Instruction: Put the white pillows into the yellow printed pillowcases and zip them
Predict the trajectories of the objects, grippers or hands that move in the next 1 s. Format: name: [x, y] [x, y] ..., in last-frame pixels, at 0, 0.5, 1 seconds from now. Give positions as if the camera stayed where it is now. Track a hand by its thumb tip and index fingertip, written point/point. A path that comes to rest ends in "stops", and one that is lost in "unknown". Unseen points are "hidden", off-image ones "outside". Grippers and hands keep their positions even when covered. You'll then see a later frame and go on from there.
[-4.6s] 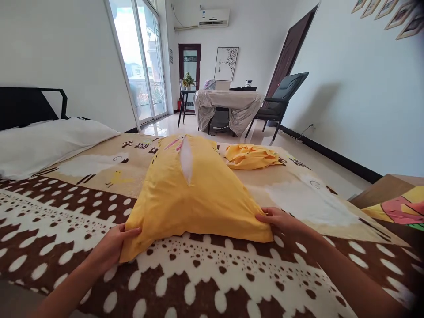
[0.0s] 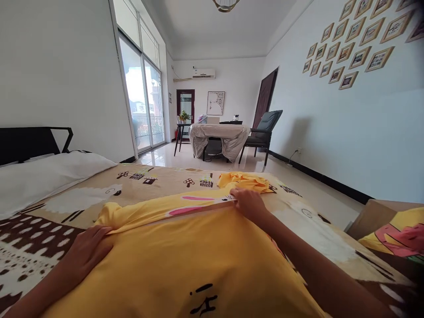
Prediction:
pillow in yellow printed pillowcase: [178, 254] [184, 244] [178, 262]
right hand: [240, 200]/[234, 201] [261, 179]/[256, 185] [224, 241]/[217, 224]

